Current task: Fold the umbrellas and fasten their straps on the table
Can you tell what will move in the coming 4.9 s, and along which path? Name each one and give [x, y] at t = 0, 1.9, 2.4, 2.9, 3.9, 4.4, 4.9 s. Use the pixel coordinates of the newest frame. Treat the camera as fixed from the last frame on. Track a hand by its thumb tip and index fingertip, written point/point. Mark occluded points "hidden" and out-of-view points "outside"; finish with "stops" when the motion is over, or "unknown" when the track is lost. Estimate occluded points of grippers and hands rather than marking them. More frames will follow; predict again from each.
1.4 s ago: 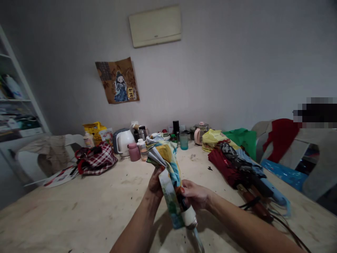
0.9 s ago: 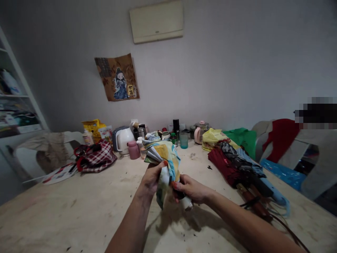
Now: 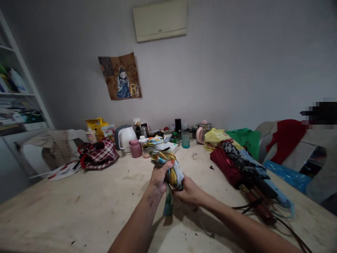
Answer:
yellow, green and white patterned umbrella: [172, 173] [176, 182] [183, 187] [185, 170] [194, 180] [198, 180] [177, 157]
left hand: [174, 161]/[170, 159] [174, 179]/[180, 178] [177, 181]/[196, 183] [193, 184]/[190, 174] [183, 185]/[205, 202] [206, 195]/[199, 179] [172, 167]/[169, 150]
right hand: [174, 194]/[171, 183] [185, 172]/[190, 170] [187, 185]/[181, 177] [186, 164]/[186, 158] unknown

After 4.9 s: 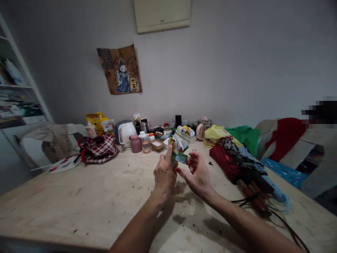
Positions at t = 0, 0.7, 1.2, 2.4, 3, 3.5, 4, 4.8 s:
yellow, green and white patterned umbrella: [177, 153] [182, 157] [186, 157] [182, 159] [182, 156] [214, 166] stops
left hand: [172, 162]/[169, 146] [184, 169]/[178, 162] [188, 170]/[184, 166] unknown
right hand: [178, 166]/[188, 156] [181, 166]/[185, 174] [182, 162]/[184, 168] [184, 158]/[191, 163] [188, 170]/[186, 169] [221, 180]/[218, 174] [248, 220]/[249, 212] [259, 207]/[258, 200]

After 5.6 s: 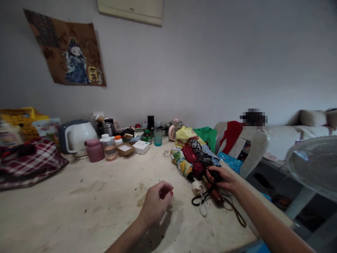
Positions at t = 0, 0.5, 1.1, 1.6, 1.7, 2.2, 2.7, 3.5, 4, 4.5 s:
maroon folding umbrella: [196, 164] [196, 164] [196, 164] [196, 164] [196, 164] [194, 163] [193, 147] [149, 155] [137, 155] [144, 147]
left hand: [172, 192]/[173, 192] [173, 195]/[174, 196] [176, 196]/[175, 199] [175, 201]/[177, 201] [175, 201]/[177, 202] [175, 201]/[176, 200] [173, 198]/[175, 197] [148, 170]/[146, 181] [130, 176]/[134, 175] [123, 170]/[124, 186]
right hand: [207, 168]/[208, 171] [212, 177]/[211, 168] [211, 187]/[204, 184] [210, 184]/[205, 180] [209, 185]/[206, 180] [198, 176]/[205, 179] [198, 169]/[194, 168] [169, 179]/[168, 175] [178, 213]/[172, 206] [168, 181]/[168, 176]

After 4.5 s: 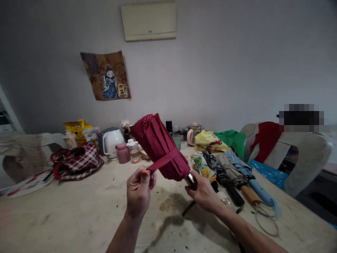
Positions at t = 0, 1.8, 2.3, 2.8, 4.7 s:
maroon folding umbrella: [164, 152] [203, 88] [190, 112] [183, 105] [166, 97]
left hand: [148, 172]/[149, 187] [152, 146]/[149, 145] [174, 127]/[189, 139] [186, 121]/[187, 124] [174, 123]/[175, 130]
right hand: [189, 188]/[189, 182] [199, 123]/[206, 125] [184, 137]/[189, 137] [180, 155]/[184, 156] [180, 141]/[182, 147]

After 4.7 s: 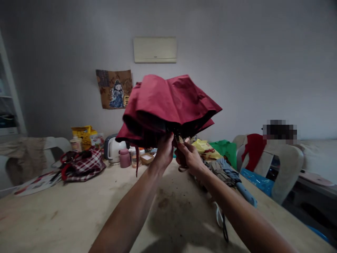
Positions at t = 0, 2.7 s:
maroon folding umbrella: [168, 112] [186, 118]
left hand: [174, 132]/[175, 137] [182, 125]/[182, 130]

